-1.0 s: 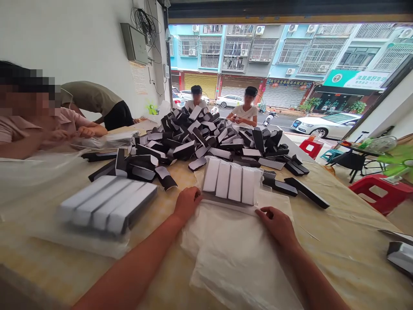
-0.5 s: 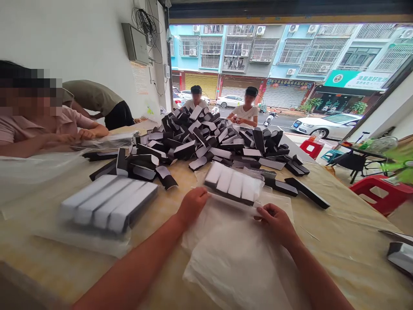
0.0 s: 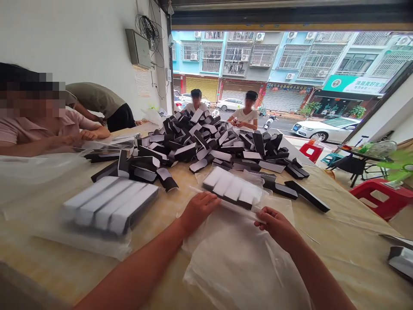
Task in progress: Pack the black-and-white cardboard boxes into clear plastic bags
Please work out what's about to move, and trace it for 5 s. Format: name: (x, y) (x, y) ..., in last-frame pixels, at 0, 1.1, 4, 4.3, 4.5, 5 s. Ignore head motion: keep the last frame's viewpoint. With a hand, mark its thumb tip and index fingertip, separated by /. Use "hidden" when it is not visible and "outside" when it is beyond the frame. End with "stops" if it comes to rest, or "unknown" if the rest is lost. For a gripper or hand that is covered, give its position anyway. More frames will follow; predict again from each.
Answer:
clear plastic bag filled with boxes: (233, 189) (230, 194) (115, 191) (114, 188) stops
empty clear plastic bag: (239, 258) (239, 258) (239, 258) (239, 258) (239, 258) (233, 236)
right hand: (256, 212)/(263, 218) (264, 206)/(256, 216) (125, 208)/(132, 215) (115, 240)/(125, 224) (70, 299)/(71, 248) (176, 216)/(174, 202)

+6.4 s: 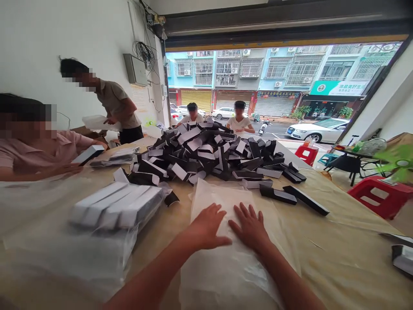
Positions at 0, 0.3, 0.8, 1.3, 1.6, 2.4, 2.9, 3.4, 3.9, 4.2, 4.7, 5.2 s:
empty clear plastic bag: (229, 245) (231, 248) (225, 253) (218, 216) stops
left hand: (229, 241)/(226, 213) (234, 267)/(231, 223) (228, 281)/(226, 231) (238, 228)/(231, 211) (237, 231)/(232, 212) (239, 233)/(232, 212) (246, 256)/(243, 222) (236, 235)/(244, 225) (240, 234)/(245, 226) (246, 251)/(244, 221) (246, 250)/(244, 222) (243, 252)/(244, 225)
right hand: (230, 221)/(235, 207) (231, 219)/(236, 206) (235, 220)/(243, 208) (234, 221)/(241, 208) (234, 218)/(238, 205) (250, 188)/(251, 181) (235, 181)/(242, 171) (201, 165)/(196, 145) (210, 168)/(207, 156) (237, 178)/(235, 167) (215, 165)/(215, 154) (214, 169)/(211, 164)

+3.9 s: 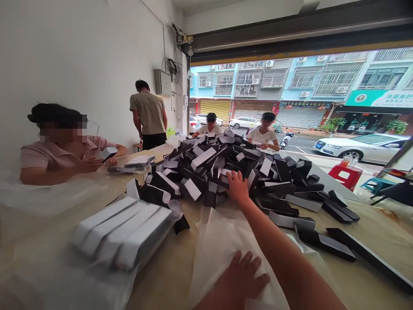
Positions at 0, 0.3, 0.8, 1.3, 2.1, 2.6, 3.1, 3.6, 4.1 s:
black-and-white cardboard box: hidden hidden hidden hidden (252, 204) (245, 209) (234, 222) (236, 227) (238, 227)
left hand: (266, 291)/(273, 277) outside/(274, 276) outside/(273, 276) outside/(273, 278) (243, 242)/(249, 245) (233, 230)/(239, 231) (231, 229)/(240, 235) (242, 241)/(241, 239) (243, 243)/(239, 241)
right hand: (228, 188)/(226, 173) (262, 205)/(260, 190) (235, 187)/(236, 173) (234, 190)/(230, 183) (264, 205)/(260, 206) (250, 234)/(246, 232) (244, 255)/(240, 255) (249, 253)/(247, 255) (250, 255)/(252, 267)

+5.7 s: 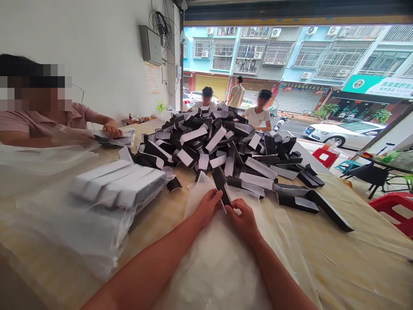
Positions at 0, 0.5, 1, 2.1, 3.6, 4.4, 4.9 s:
black-and-white cardboard box: (222, 189) (229, 196) (235, 201) (221, 185) (221, 186) (221, 184) (227, 186)
left hand: (224, 191)/(222, 193) (230, 199)/(226, 196) (240, 214)/(233, 201) (226, 194)/(217, 196) (219, 187)/(219, 190) (217, 187)/(219, 187) (225, 194)/(222, 188)
right hand: (227, 205)/(230, 213) (232, 203)/(228, 206) (235, 199)/(235, 209) (225, 205)/(227, 211) (250, 197)/(247, 190) (237, 201)/(244, 193) (247, 195)/(252, 197)

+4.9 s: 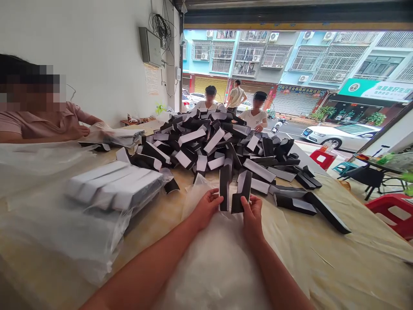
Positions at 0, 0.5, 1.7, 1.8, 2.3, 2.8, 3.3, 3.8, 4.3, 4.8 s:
black-and-white cardboard box: (241, 191) (236, 191) (237, 186) (237, 186) (232, 186) (232, 186) (232, 186) (231, 186) (230, 187) (228, 189)
right hand: (245, 197)/(250, 199) (241, 199)/(243, 203) (239, 198)/(242, 196) (238, 199)/(241, 196) (235, 200)/(237, 196) (235, 200)/(237, 197) (235, 200)/(236, 196) (234, 201)/(236, 196) (232, 202)/(234, 197) (230, 204)/(232, 192)

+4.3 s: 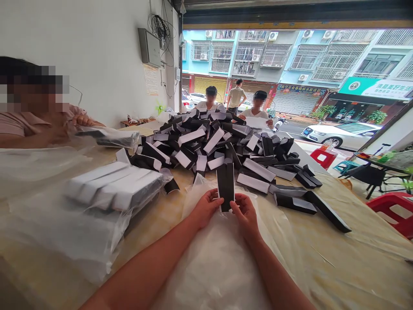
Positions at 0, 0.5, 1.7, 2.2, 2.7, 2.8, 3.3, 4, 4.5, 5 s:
black-and-white cardboard box: (223, 189) (223, 191) (223, 194) (223, 194) (220, 195) (220, 195) (219, 196) (224, 199) stops
black-and-white cardboard box: (229, 186) (227, 189) (226, 193) (227, 192) (225, 195) (225, 195) (223, 196) (229, 200) stops
left hand: (224, 199)/(220, 190) (221, 193)/(222, 193) (221, 192)/(223, 195) (222, 193)/(223, 195) (215, 188)/(224, 193) (215, 188)/(224, 193) (214, 188)/(222, 192) (220, 191)/(227, 197) (223, 194)/(228, 202) (219, 191)/(229, 198)
right hand: (232, 201)/(234, 196) (230, 204)/(232, 191) (231, 203)/(231, 196) (231, 203)/(231, 197) (239, 200)/(236, 192) (236, 201)/(234, 192) (230, 204)/(226, 194) (246, 198)/(248, 186) (245, 198)/(246, 186) (250, 197)/(247, 186)

